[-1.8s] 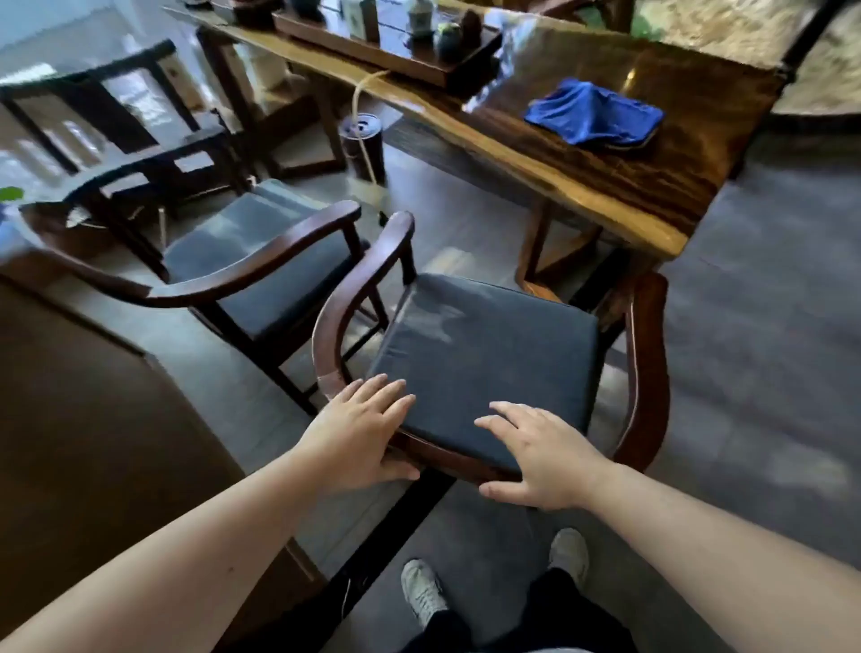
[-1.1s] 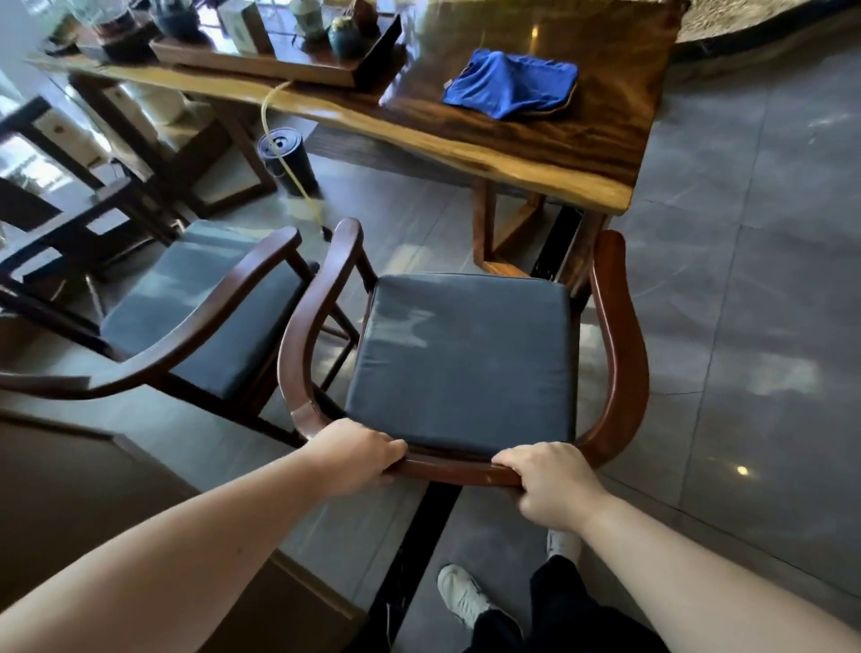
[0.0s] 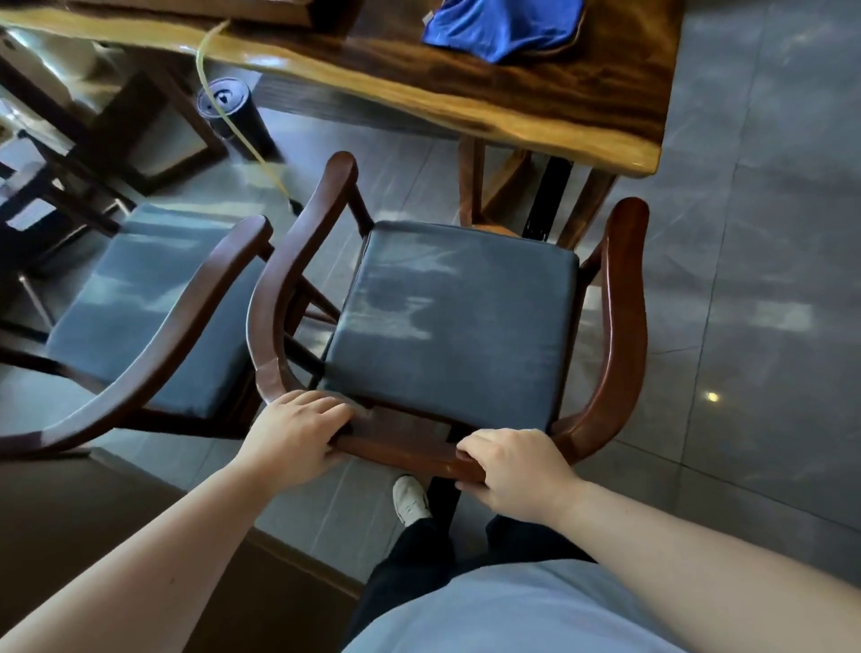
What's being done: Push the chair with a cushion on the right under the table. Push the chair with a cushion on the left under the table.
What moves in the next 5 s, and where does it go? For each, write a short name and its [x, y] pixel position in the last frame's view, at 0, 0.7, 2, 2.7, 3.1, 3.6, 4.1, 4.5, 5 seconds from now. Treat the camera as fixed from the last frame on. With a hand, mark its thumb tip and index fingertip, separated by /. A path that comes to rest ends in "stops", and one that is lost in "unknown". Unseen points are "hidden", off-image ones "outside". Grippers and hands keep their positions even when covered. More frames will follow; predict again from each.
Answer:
wooden armchair with blue cushion: [453, 323] [423, 292] [447, 254] [441, 262] [331, 218] stops
wooden armchair with blue cushion: [161, 310] [161, 310] [161, 310] [161, 310] [161, 310] [161, 310] [161, 310] [169, 301] [187, 293]
left hand: [339, 457]/[350, 423] [316, 389]/[315, 363] [352, 324]/[345, 304] [347, 341]/[350, 299] [304, 335]/[295, 269] [172, 371]/[132, 321] [47, 437]/[3, 388] outside [34, 423]/[37, 416]
right hand: [454, 475]/[460, 451] [423, 431]/[438, 404] [455, 366]/[482, 352] [448, 384]/[464, 333] [341, 336]/[337, 266] [239, 332]/[194, 277] [139, 384]/[79, 351] [152, 396]/[100, 385] [192, 359]/[161, 356]

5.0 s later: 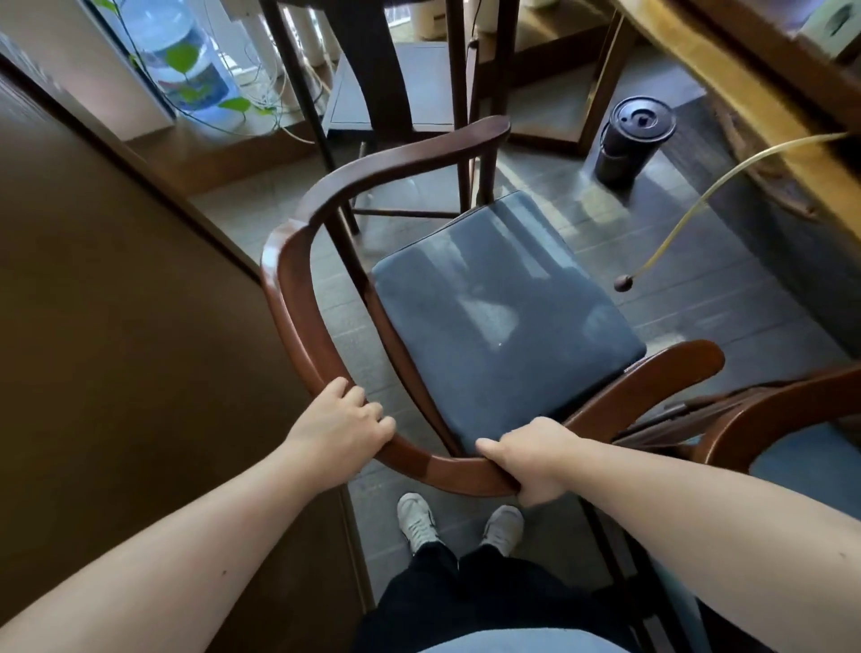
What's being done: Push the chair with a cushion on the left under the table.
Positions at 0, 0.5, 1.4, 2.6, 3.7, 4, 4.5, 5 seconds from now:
wooden armchair with blue cushion: [500, 320] [528, 313] [516, 306] [546, 270] [577, 274] [600, 279] [611, 281] [609, 282]
left hand: [372, 440]/[376, 430] [442, 446]/[442, 428] [359, 366]/[354, 342] [400, 261]/[398, 251] [439, 253]/[440, 227] [458, 218]/[466, 201] [469, 218]/[481, 192] [468, 220]/[480, 190]
right hand: [523, 490]/[496, 453] [535, 504]/[531, 447] [431, 441]/[429, 386] [482, 387]/[494, 377] [496, 308]/[518, 328] [489, 276]/[514, 300] [510, 275]/[538, 298] [514, 274]/[543, 303]

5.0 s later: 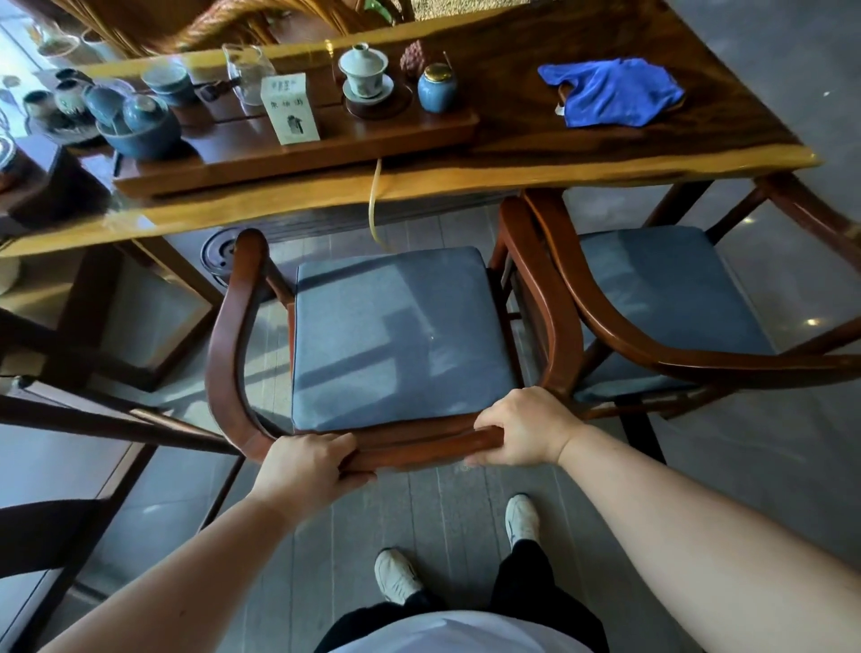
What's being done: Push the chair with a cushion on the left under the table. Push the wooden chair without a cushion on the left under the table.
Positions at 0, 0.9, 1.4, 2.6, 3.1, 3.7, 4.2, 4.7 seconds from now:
wooden armchair with blue cushion: [397, 339] [386, 331] [391, 328] [366, 284] stops
wooden chair without cushion: [47, 485] [47, 485] [47, 485] [47, 485] [47, 485] [47, 485] [26, 501] [86, 469]
left hand: [361, 485]/[336, 463] [342, 455]/[323, 430] [355, 454]/[334, 429] [156, 513]/[120, 453] outside outside outside outside
right hand: [463, 457]/[481, 430] [435, 437]/[453, 412] [446, 421]/[461, 404] [247, 473]/[198, 405] [70, 514]/outside outside outside outside

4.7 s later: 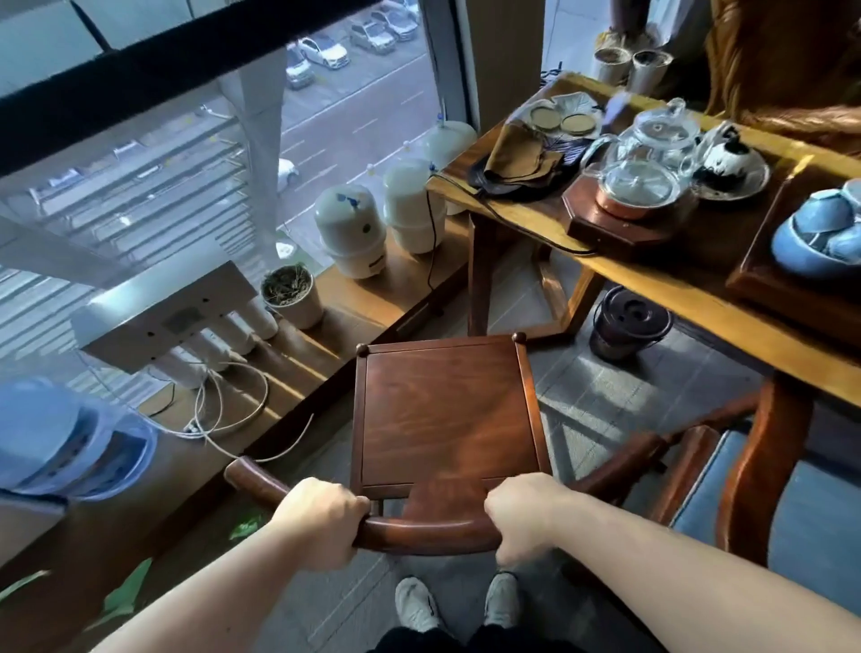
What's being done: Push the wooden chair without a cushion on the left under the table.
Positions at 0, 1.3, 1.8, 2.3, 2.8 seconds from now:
wooden chair without cushion: [447, 415] [509, 404] [541, 400] [543, 403] [549, 410]
left hand: [347, 539]/[350, 520] [363, 399]/[374, 404] [420, 368]/[426, 367] [431, 373]/[446, 376] [440, 396]/[450, 399]
right hand: [504, 552]/[512, 529] [493, 531]/[505, 521] [525, 493]/[549, 489] [548, 516]/[562, 506] [563, 538]/[582, 522]

